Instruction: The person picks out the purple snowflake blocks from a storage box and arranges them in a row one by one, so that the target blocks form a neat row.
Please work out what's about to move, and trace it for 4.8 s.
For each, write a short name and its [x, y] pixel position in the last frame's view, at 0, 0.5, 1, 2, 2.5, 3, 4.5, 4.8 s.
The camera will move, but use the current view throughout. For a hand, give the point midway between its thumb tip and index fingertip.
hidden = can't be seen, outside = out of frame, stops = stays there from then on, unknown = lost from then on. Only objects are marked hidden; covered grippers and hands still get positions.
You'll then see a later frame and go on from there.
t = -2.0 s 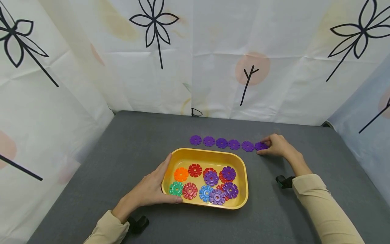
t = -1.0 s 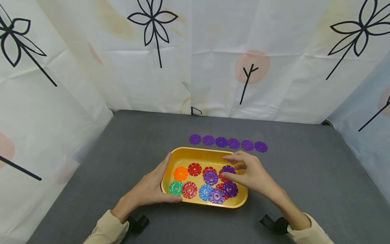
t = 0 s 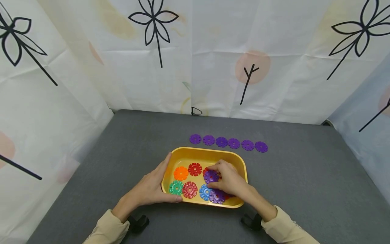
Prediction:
purple snowflake block: [211, 177] [212, 178] [211, 179] [223, 161] [249, 147] [273, 146] hidden [274, 149]
right hand: [206, 179] [206, 179] [206, 180] [218, 162] [246, 148] [269, 146] [252, 144] [233, 153]

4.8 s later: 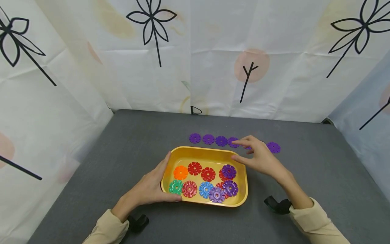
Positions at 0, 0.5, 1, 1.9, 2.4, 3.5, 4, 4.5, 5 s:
purple snowflake block: [216, 195] [216, 195] [217, 194] [214, 190] [214, 184] [273, 143] [289, 148] stops
right hand: [232, 152] [212, 179] [210, 197] [209, 193] [209, 188] [269, 144] [286, 148] stops

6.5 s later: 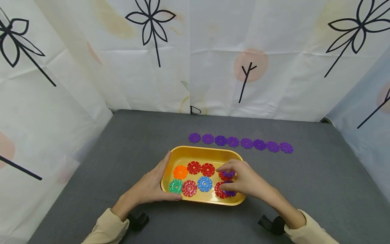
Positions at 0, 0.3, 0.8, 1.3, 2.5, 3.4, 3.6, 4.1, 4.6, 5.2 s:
purple snowflake block: [230, 190] [226, 185] [220, 185] [216, 184] [225, 161] [284, 139] [294, 141] [307, 148] [299, 148] hidden
right hand: [217, 181] [213, 188] [209, 187] [211, 188] [222, 163] [283, 141] [293, 142] [305, 148] [300, 148] [267, 144]

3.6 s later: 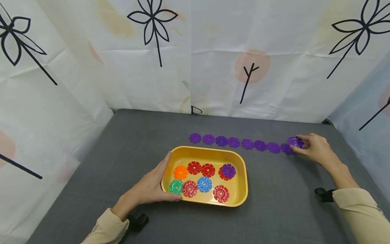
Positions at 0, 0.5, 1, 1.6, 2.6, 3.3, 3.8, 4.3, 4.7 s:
purple snowflake block: [296, 142] [308, 150] [300, 150] hidden [299, 150] stops
purple snowflake block: [229, 171] [229, 171] [229, 171] [229, 171] [227, 169] [217, 172] [213, 173] [210, 174] [212, 170]
right hand: [294, 144] [307, 149] [301, 149] [268, 146] [217, 172] [211, 176] [209, 176] [207, 178] [209, 173]

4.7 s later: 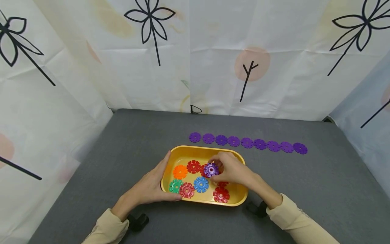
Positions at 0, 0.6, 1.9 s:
purple snowflake block: [211, 170] [244, 147] [315, 150]
right hand: [209, 173] [243, 149] [319, 150]

